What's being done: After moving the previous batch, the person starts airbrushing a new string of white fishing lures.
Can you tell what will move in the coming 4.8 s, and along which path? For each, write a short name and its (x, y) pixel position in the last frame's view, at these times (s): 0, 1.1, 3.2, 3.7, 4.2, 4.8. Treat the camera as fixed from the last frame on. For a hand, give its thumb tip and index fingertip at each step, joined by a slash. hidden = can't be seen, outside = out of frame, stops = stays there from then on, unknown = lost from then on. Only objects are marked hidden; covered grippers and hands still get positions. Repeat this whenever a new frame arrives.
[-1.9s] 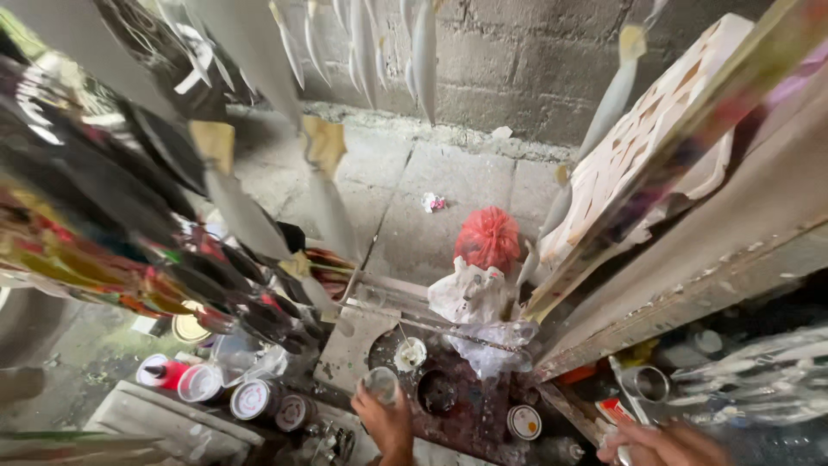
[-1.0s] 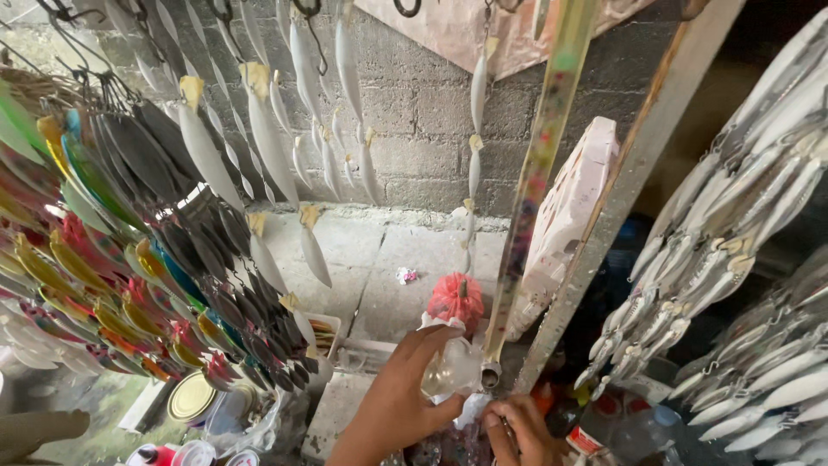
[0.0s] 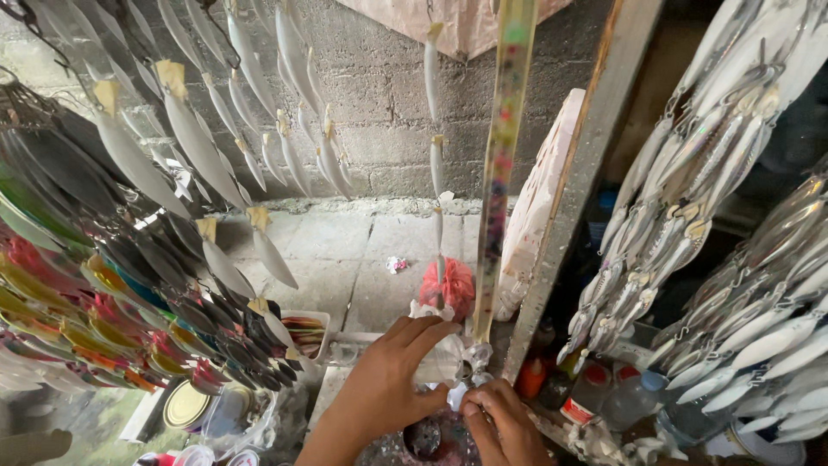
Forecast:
small clear plastic cup: (437, 362) (435, 362) (365, 433) stops
silver airbrush: (467, 379) (464, 379) (525, 380) (553, 341) (523, 240) (489, 260)
string of white fishing lures: (436, 168) (436, 168) (444, 168) (445, 183) (447, 200) (468, 198)
left hand: (444, 394)/(460, 334) (448, 390)/(453, 331) (426, 291)/(439, 280) unknown
right hand: (471, 410)/(462, 422) (470, 401)/(463, 421) (526, 421)/(522, 402) (551, 356)/(558, 325) (534, 269)/(534, 222) (490, 292)/(499, 268)

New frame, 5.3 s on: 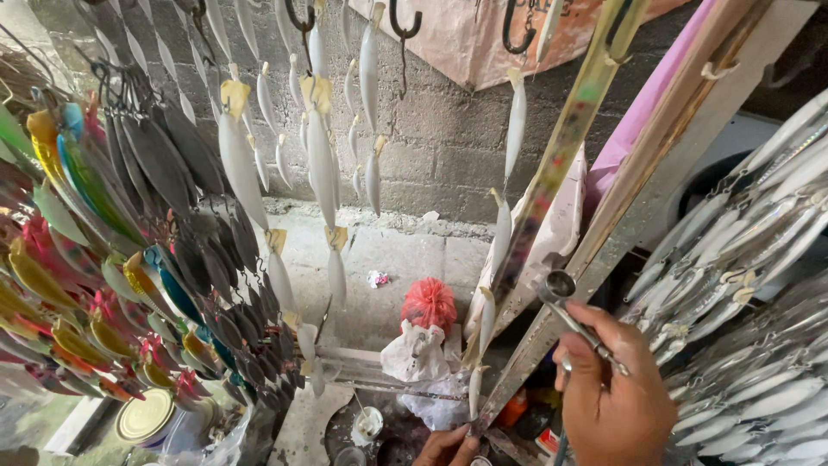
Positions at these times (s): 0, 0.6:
silver airbrush: (569, 315) (576, 298)

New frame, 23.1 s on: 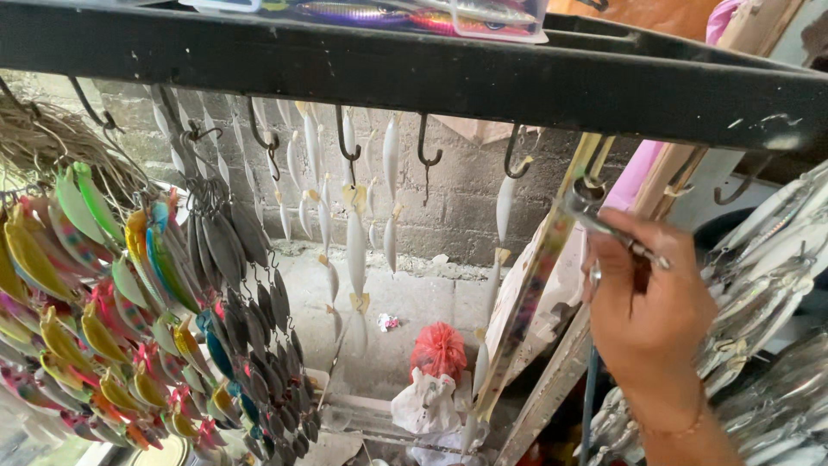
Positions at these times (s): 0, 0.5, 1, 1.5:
silver airbrush: (602, 223) (607, 230) (553, 383) (580, 317)
right hand: (608, 246)/(608, 229) (607, 251)/(615, 223) (555, 412)/(555, 364) (585, 345)/(587, 319)

